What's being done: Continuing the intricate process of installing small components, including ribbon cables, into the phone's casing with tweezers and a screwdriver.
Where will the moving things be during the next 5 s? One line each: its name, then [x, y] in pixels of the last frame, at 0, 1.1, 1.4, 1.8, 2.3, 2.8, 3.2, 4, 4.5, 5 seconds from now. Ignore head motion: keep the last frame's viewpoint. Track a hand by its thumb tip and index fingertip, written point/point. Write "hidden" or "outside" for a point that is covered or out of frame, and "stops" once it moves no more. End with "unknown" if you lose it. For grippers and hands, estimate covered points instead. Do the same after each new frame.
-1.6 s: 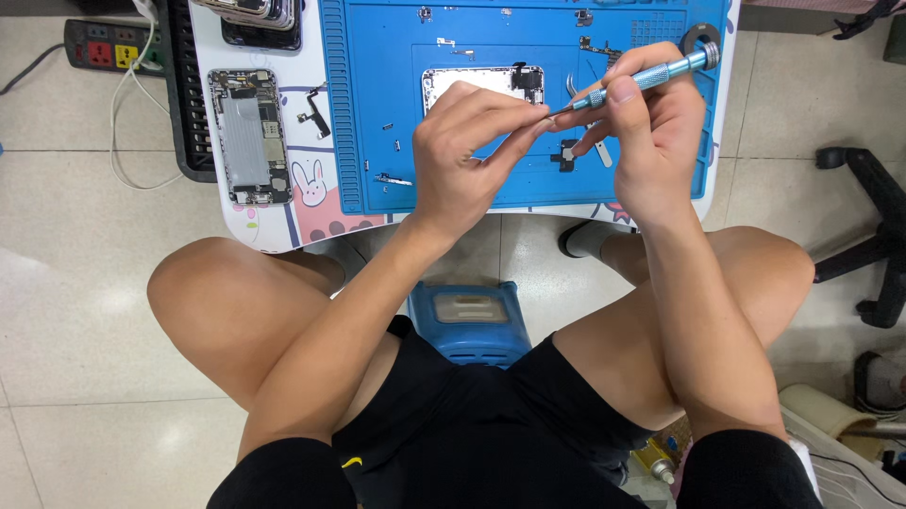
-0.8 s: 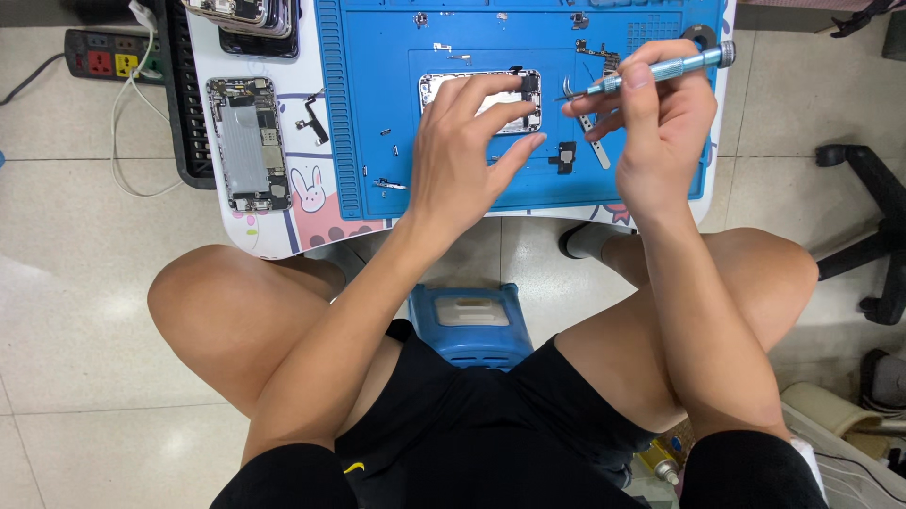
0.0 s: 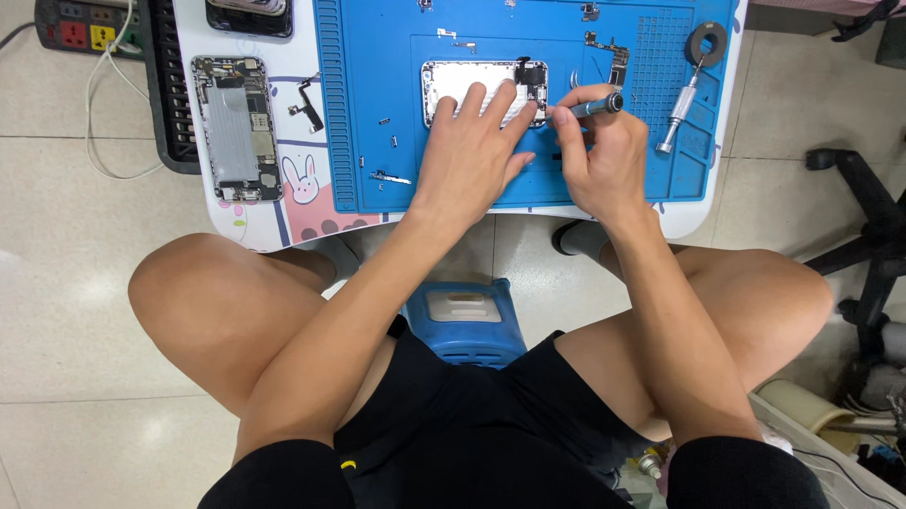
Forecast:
blue precision screwdriver: [589, 107] [575, 110] [572, 109] [565, 106] [571, 106] hidden hidden hidden hidden hidden
left hand: [531, 155]/[529, 98] [529, 156]/[529, 97] [529, 158]/[527, 97] [530, 161]/[527, 97] [534, 164]/[527, 99] [534, 164]/[523, 102] [535, 166]/[520, 104] [534, 167]/[520, 106] [534, 169]/[520, 106] [527, 170]/[510, 116]
right hand: [563, 108]/[560, 114] [548, 112]/[552, 107] [542, 108]/[547, 110] [535, 111]/[574, 60] [552, 93]/[546, 93] [544, 81]/[546, 76] [534, 86]/[547, 84] [540, 89]/[553, 89] [554, 104]/[545, 87] [555, 100]/[548, 76]

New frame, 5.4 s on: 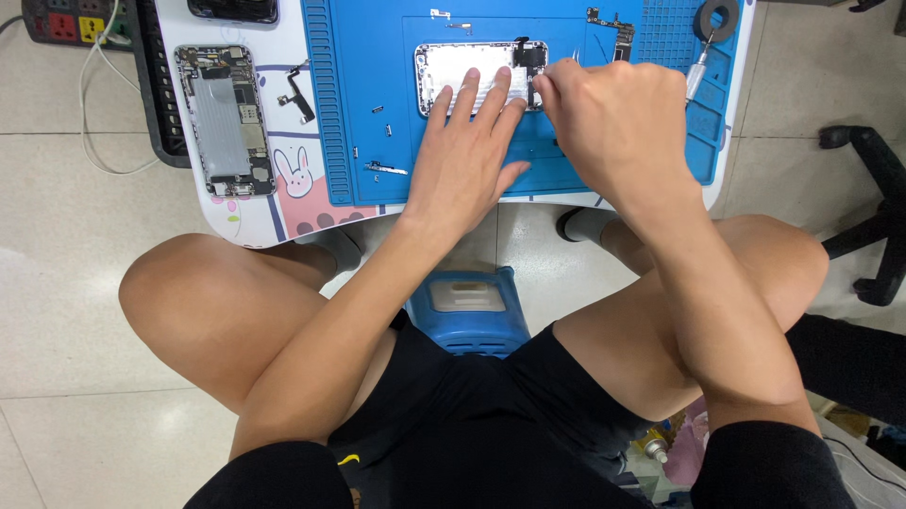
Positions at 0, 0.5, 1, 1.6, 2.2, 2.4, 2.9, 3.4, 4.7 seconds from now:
blue precision screwdriver: hidden [585, 105] [595, 102] [593, 104] [613, 99] [619, 95] [641, 79] [768, 21] hidden
silver precision screwdriver: [695, 79] [695, 79] [695, 79] [695, 79] [695, 79] [695, 79] [695, 79] [695, 79] [727, 80]
left hand: [526, 164]/[518, 97] [527, 161]/[522, 94] [530, 160]/[523, 95] [527, 161]/[523, 94] [514, 120]/[516, 90] [530, 112]/[526, 96] [534, 109]/[525, 110] [531, 115]/[523, 119] [551, 112]/[543, 110]
right hand: [545, 78]/[575, 99] [563, 94]/[565, 85] [575, 94]/[578, 84] [567, 94]/[571, 86] [587, 82]/[587, 84] [606, 73]/[599, 83] [629, 52]/[634, 60] [772, 46]/[787, 17] [714, 86]/[731, 84]

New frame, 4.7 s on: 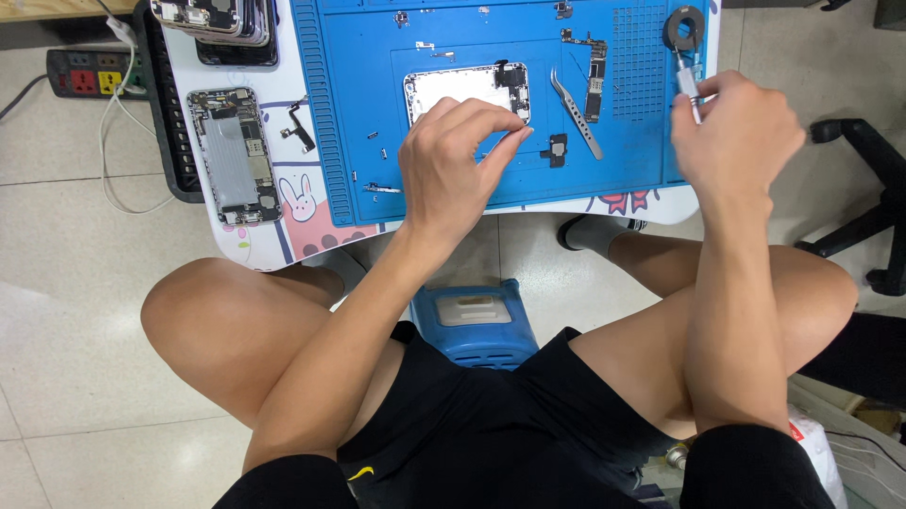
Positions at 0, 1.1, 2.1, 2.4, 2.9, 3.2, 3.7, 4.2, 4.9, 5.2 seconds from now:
silver precision screwdriver: [689, 89] [646, 91] [585, 110] [586, 104] [585, 105] [576, 105] [563, 108] [564, 106] [556, 105] [548, 109]
left hand: [527, 129]/[519, 128] [534, 128]/[523, 132] [520, 129]/[517, 129] [520, 129]/[522, 130] [518, 129]/[520, 130] [516, 132]/[517, 129] [513, 134]/[518, 124] [511, 131]/[512, 111] [505, 166]/[493, 127] [503, 167]/[491, 130]
right hand: [685, 95]/[702, 92] [634, 97]/[629, 85] [563, 117]/[577, 105] [571, 118]/[572, 110] [575, 109]/[567, 111] [569, 105]/[562, 107] [569, 104]/[563, 105] [572, 99]/[562, 101] [552, 97]/[559, 96] [545, 101]/[553, 99]

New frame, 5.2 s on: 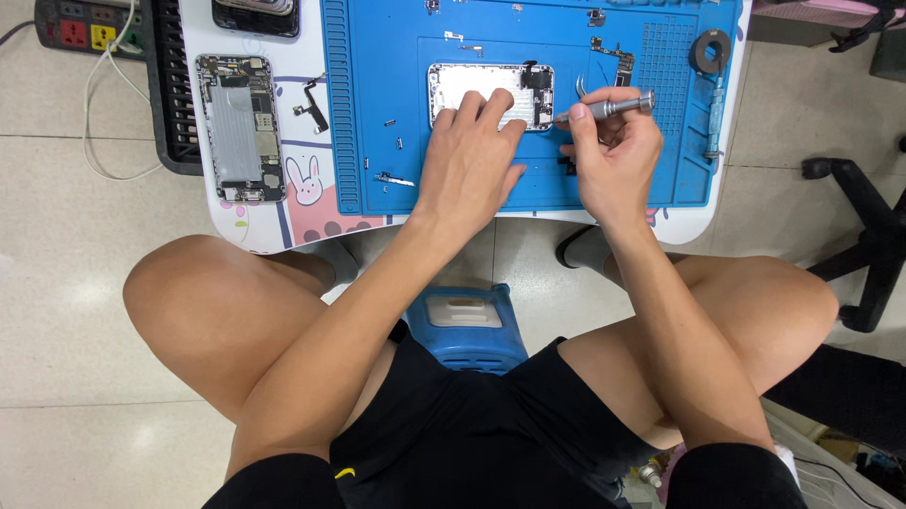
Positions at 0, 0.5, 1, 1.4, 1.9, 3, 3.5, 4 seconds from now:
silver precision screwdriver: [604, 109] [600, 111] [596, 112] [594, 111] [594, 110] [718, 113] [716, 112] [711, 107]
right hand: [577, 104]/[585, 103] [574, 108]/[580, 104] [567, 108]/[574, 107] [567, 108]/[573, 109] [567, 107]/[572, 108] [714, 94]/[723, 107] [716, 92]/[723, 110] [705, 96]/[723, 105]

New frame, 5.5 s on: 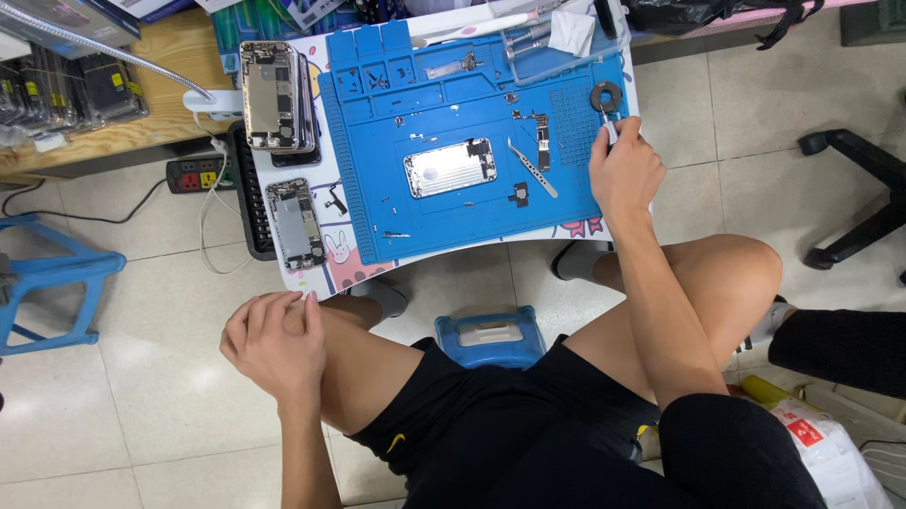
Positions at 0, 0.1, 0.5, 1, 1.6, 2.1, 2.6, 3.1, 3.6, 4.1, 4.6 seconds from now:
silver precision screwdriver: [612, 133] [612, 134] [603, 137] stops
left hand: [306, 296]/[300, 300] [307, 297]/[300, 301] [288, 290]/[280, 293] [284, 294]/[277, 297] [292, 286]/[285, 289] stops
right hand: [603, 133]/[619, 130] [603, 138]/[620, 126] [597, 146]/[612, 133] [593, 144]/[621, 123] [595, 143]/[612, 133] [586, 142]/[604, 137] [593, 143]/[611, 131] [582, 141]/[601, 134] [592, 140]/[609, 130] [586, 138]/[604, 134] [592, 140]/[616, 126]

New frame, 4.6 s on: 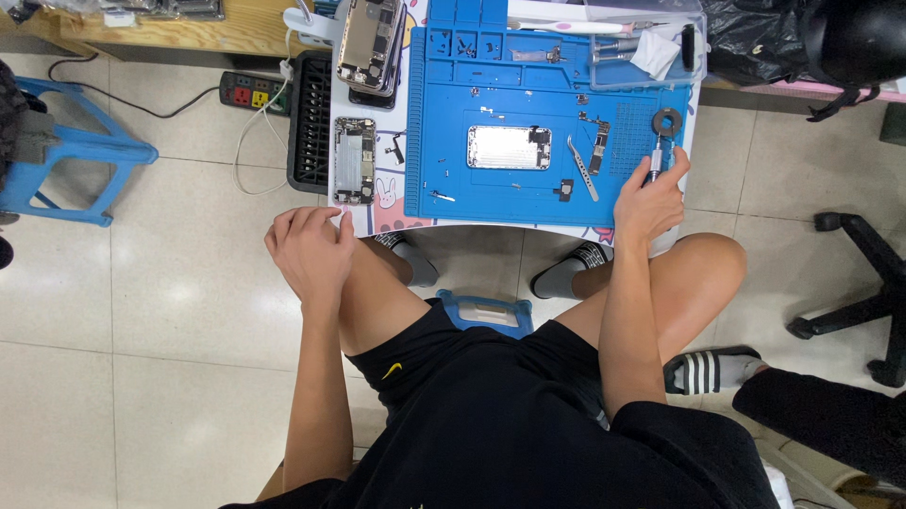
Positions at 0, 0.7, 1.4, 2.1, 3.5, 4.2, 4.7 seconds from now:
silver precision screwdriver: [655, 161] [657, 159] [657, 159] [659, 160] [597, 193] [465, 236] [498, 243]
white wiping cloth: [657, 52] [657, 52] [657, 52] [657, 52] [657, 52] [658, 48] [629, 94]
left hand: [346, 216]/[339, 217] [345, 213]/[340, 214] [348, 213]/[340, 213] [347, 212]/[339, 212] [391, 217]/[392, 210] [451, 212]/[477, 223] [496, 246]/[506, 240]
right hand: [650, 160]/[677, 153] [649, 158]/[665, 159] [651, 158]/[665, 158] [653, 159]/[671, 155] [592, 190]/[599, 179] [668, 54]/[677, 37] [626, 103]/[636, 106]

